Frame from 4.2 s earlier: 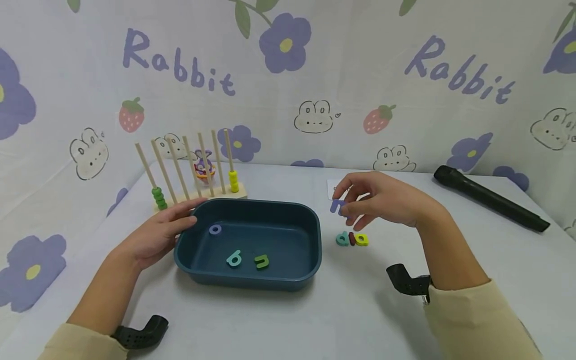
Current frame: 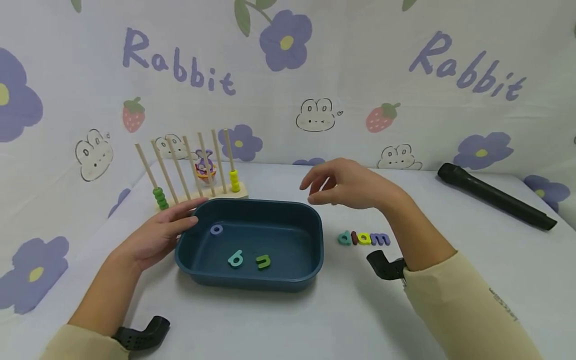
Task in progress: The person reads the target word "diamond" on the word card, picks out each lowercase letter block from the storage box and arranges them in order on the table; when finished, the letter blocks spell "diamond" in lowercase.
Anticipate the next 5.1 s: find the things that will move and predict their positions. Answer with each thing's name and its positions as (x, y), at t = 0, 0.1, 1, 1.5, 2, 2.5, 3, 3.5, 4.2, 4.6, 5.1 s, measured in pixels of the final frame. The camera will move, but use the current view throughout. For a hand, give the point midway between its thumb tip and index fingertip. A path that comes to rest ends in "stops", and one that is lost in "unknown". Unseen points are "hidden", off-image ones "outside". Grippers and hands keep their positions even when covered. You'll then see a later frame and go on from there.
purple letter o block: (216, 229) (216, 229) (216, 229) (216, 229) (216, 231) (218, 236) (224, 232) (234, 213) (287, 195) (326, 198) (374, 211)
right hand: (310, 195) (299, 194) (240, 208) (232, 218) (228, 230) (228, 233) (235, 229) (244, 212) (292, 195) (329, 199) (371, 210)

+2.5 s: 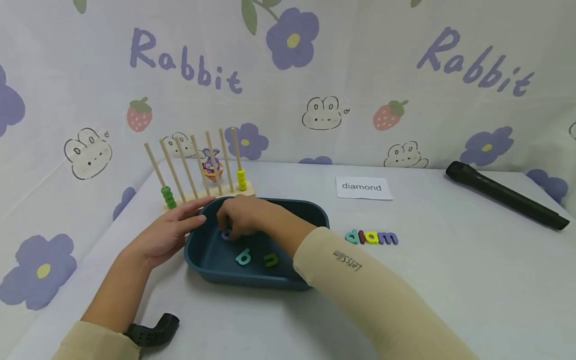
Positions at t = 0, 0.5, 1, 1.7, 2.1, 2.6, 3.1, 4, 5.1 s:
purple letter o block: (226, 235) (232, 231) (243, 211) (295, 193) (335, 196) (384, 209) (409, 220) (405, 238) (405, 239)
right hand: (235, 231) (243, 227) (252, 210) (301, 193) (337, 196) (380, 208) (401, 219) (399, 234) (373, 190)

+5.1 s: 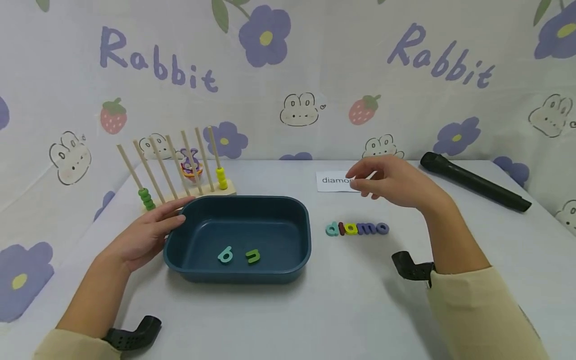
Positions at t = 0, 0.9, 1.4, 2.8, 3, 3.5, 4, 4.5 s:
green letter n block: (253, 256) (253, 256) (253, 256) (247, 243) (244, 241) (238, 234) (242, 209) (274, 210)
right hand: (349, 183) (270, 186) (249, 203) (255, 238) (252, 238) (247, 232) (248, 208) (278, 202)

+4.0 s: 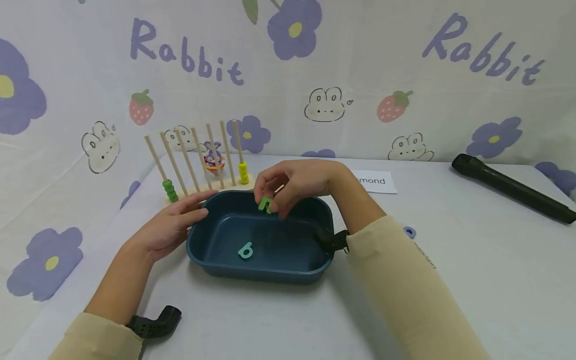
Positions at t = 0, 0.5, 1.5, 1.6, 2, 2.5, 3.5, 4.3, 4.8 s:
green letter n block: (265, 205) (299, 208) (389, 208) (395, 210) (414, 219) (430, 226) (425, 233) stops
right hand: (271, 204) (302, 200) (386, 207) (391, 207) (409, 218) (422, 223) (418, 224) (343, 191) (303, 184)

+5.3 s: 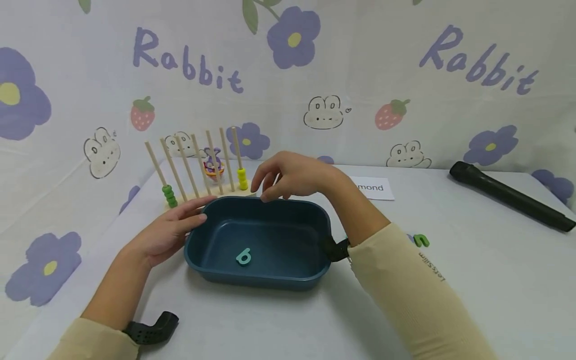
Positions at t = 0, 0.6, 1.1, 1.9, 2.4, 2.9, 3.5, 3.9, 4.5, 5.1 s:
teal letter d block: (244, 257) (244, 257) (243, 257) (245, 240) (259, 207) (288, 206) (317, 187) (345, 185) (390, 203) (423, 195)
right hand: (267, 195) (251, 224) (251, 250) (256, 236) (263, 204) (292, 199) (318, 184) (342, 182) (385, 197) (413, 195)

